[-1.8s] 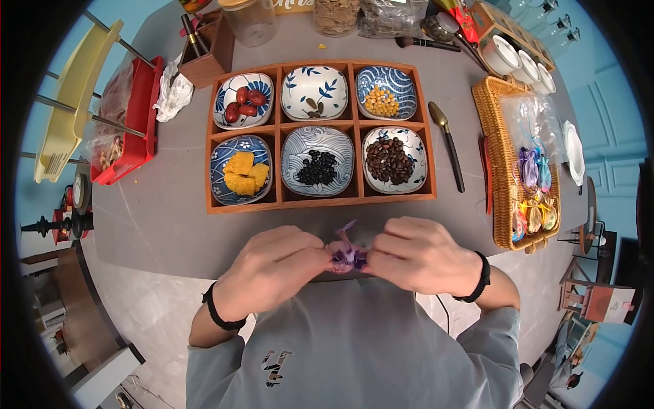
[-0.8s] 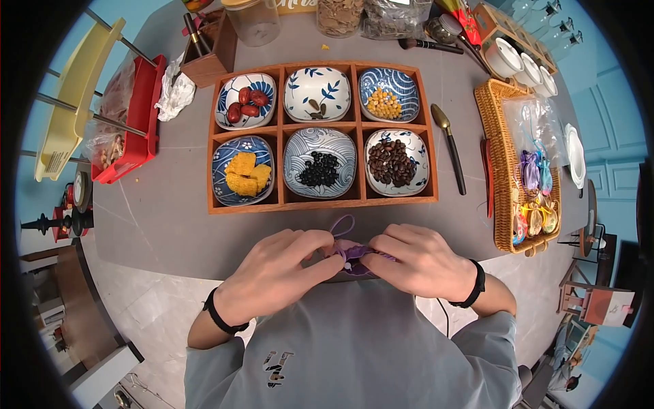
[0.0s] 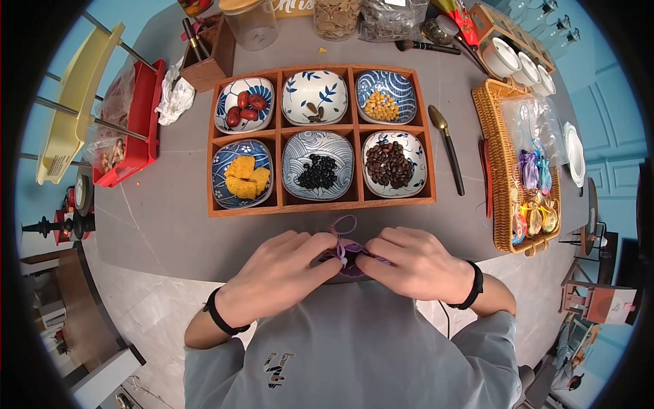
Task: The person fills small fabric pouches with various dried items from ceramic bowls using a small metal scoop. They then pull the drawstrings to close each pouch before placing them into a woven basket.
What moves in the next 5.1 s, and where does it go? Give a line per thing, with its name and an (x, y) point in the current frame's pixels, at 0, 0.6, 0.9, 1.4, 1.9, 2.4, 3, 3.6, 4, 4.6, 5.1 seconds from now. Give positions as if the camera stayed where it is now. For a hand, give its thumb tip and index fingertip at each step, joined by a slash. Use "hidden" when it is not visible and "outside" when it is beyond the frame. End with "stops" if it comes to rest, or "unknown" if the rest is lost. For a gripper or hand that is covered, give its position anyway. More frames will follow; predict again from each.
pink floral pouch with purple trim: (349, 258) (340, 258) (370, 288) (363, 253) (390, 249) (351, 252) (179, 213) (215, 111) (235, 105) (232, 103) (188, 89)
left hand: (321, 274)/(330, 263) (307, 279)/(306, 271) (319, 301)/(331, 290) (317, 281)/(325, 269) (349, 275)/(360, 251) (405, 305)/(334, 185) (225, 231)/(183, 176) (203, 129)/(205, 91) (205, 113)/(220, 77) (194, 105)/(214, 76) (184, 119)/(184, 60)
right hand: (377, 271)/(373, 262) (388, 303)/(372, 254) (446, 249)/(355, 235) (560, 262)/(471, 340) (369, 280)/(350, 266) (338, 274)/(356, 190) (360, 273)/(389, 195) (367, 273)/(380, 206) (370, 271)/(383, 205) (371, 272)/(384, 206) (369, 275)/(369, 218)

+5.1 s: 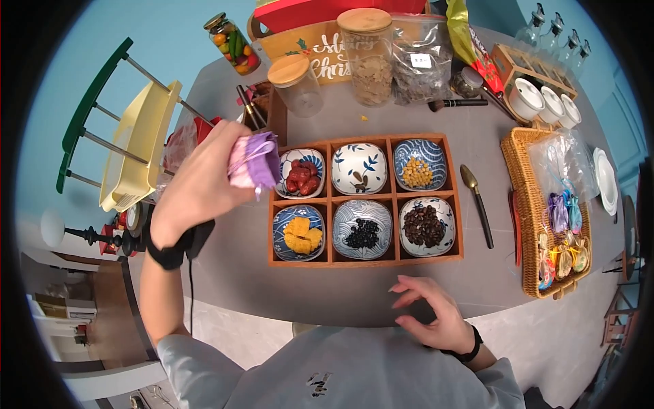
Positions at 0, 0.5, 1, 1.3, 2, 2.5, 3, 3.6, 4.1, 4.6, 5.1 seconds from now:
pink floral pouch with purple trim: (251, 162) (263, 273) (210, 260) (207, 238) (248, 241) stops
lavender pouch with purple tassel: (559, 215) (559, 215) (559, 215) (559, 215) (559, 215) (559, 215) (559, 215) (559, 215) (573, 219) (482, 308) (405, 304)
left hand: (251, 190)/(248, 142) (286, 293)/(236, 249) (191, 269)/(200, 260) (213, 294)/(223, 282) (241, 311)/(237, 307) (234, 281)/(227, 261) (263, 253)/(256, 220) (240, 251)/(230, 219) (240, 260)/(238, 232) (412, 335)/(418, 325) (388, 323)/(388, 314)
right hand: (399, 321)/(400, 275) (249, 323)/(256, 281) (188, 256)/(185, 244) (192, 235)/(194, 225) (246, 230)/(244, 219) (223, 215)/(227, 196) (527, 133)/(537, 128) (561, 207)/(561, 194) (583, 218)/(588, 209) (502, 314)/(509, 309) (417, 323)/(414, 315)

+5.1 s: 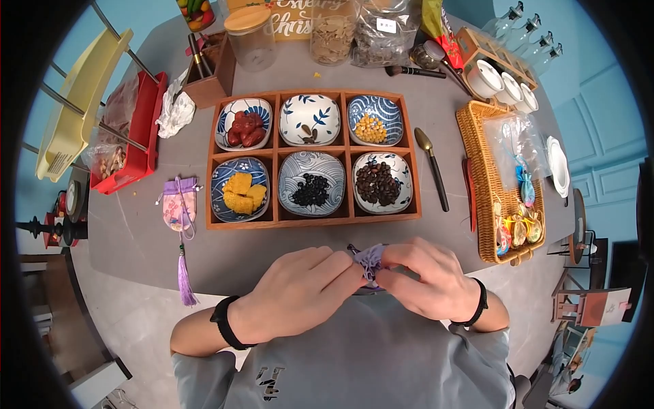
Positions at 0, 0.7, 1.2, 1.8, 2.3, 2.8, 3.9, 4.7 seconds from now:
lavender pouch with purple tassel: (369, 265) (357, 279) (358, 276) (350, 273) (350, 282) (332, 272) (253, 143) (300, 119)
left hand: (351, 287)/(352, 275) (331, 300)/(345, 288) (316, 295)/(327, 281) (311, 292)/(322, 279) (299, 297)/(313, 284) (327, 305)/(322, 220) (252, 172)/(261, 120) (267, 112)/(299, 87)
right hand: (385, 285)/(383, 274) (374, 292)/(383, 279) (389, 286)/(398, 280) (389, 282)/(386, 276) (377, 296)/(395, 286) (353, 314)/(362, 283) (387, 281)/(386, 251) (410, 267)/(418, 241)

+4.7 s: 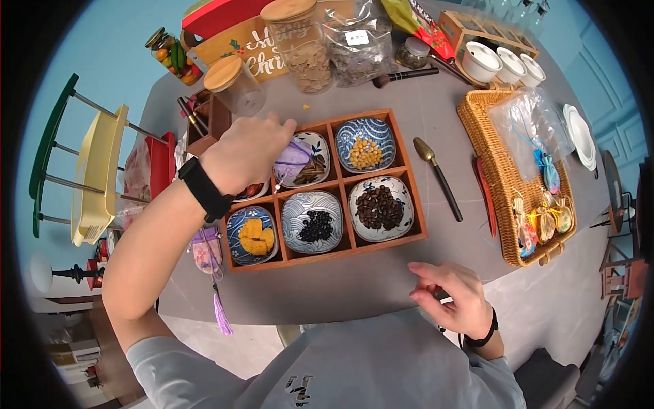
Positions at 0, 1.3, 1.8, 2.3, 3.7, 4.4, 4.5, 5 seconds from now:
lavender pouch with purple tassel: (291, 161) (222, 163) (192, 272) (165, 278) (200, 259) (208, 252) stops
left hand: (257, 164)/(280, 133) (225, 190)/(217, 135) (231, 297)/(185, 231) (216, 295)/(151, 253) (216, 319)/(228, 328) (211, 278)/(194, 244) (215, 269)/(201, 234) (222, 264)/(208, 230)
right hand: (411, 293)/(413, 269) (401, 298)/(400, 269) (346, 339)/(319, 317) (175, 315)/(170, 280) (204, 239)/(200, 229) (235, 252)/(228, 223) (313, 260)/(314, 228) (559, 170)/(559, 163)

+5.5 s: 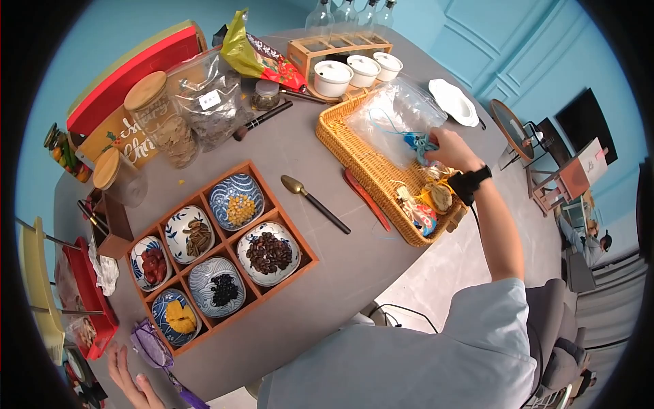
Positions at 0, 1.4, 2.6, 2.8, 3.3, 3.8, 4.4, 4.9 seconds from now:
light blue drawstring pouch: (423, 149) (274, 337) (276, 336) (275, 334) (278, 337) (277, 334) (285, 340) (304, 351)
left hand: (142, 366)/(125, 350) (271, 362)/(270, 354) (262, 355)/(264, 349) (263, 353)/(264, 347) (254, 361)/(251, 361) (254, 359)/(254, 355) (259, 360)/(261, 350) (272, 369)/(275, 360)
right hand: (428, 155)/(431, 142) (298, 339)/(289, 324) (303, 333)/(300, 326) (308, 337)/(300, 331) (309, 339)/(309, 331) (308, 335)/(302, 326) (307, 354)/(295, 333) (345, 265)/(256, 296)

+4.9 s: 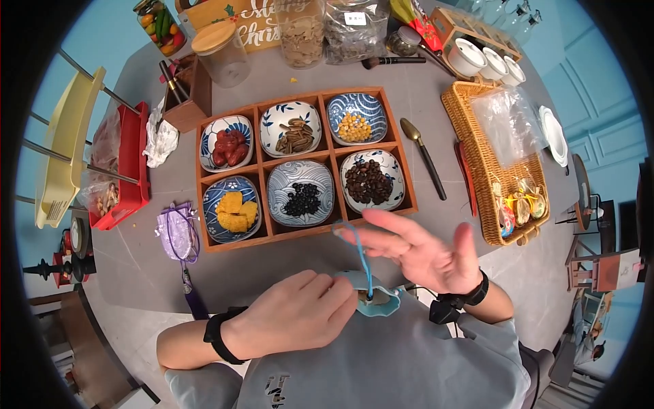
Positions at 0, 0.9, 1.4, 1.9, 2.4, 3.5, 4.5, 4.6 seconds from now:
light blue drawstring pouch: (372, 296) (408, 258) (462, 142) (393, 108) (363, 106) (403, 84) (403, 101) (382, 106)
left hand: (327, 304)/(337, 294) (373, 305)/(397, 280) (336, 300)/(350, 281) (295, 303)/(296, 283) (290, 306)/(289, 286) (293, 305)/(295, 289) (312, 312)/(313, 291) (310, 313)/(310, 293)
right hand: (484, 216)/(365, 215) (348, 278)/(444, 197) (441, 176)/(450, 110) (413, 127)/(387, 95) (397, 124)/(371, 85) (409, 120)/(394, 71) (418, 117)/(397, 78) (409, 106)/(382, 80)

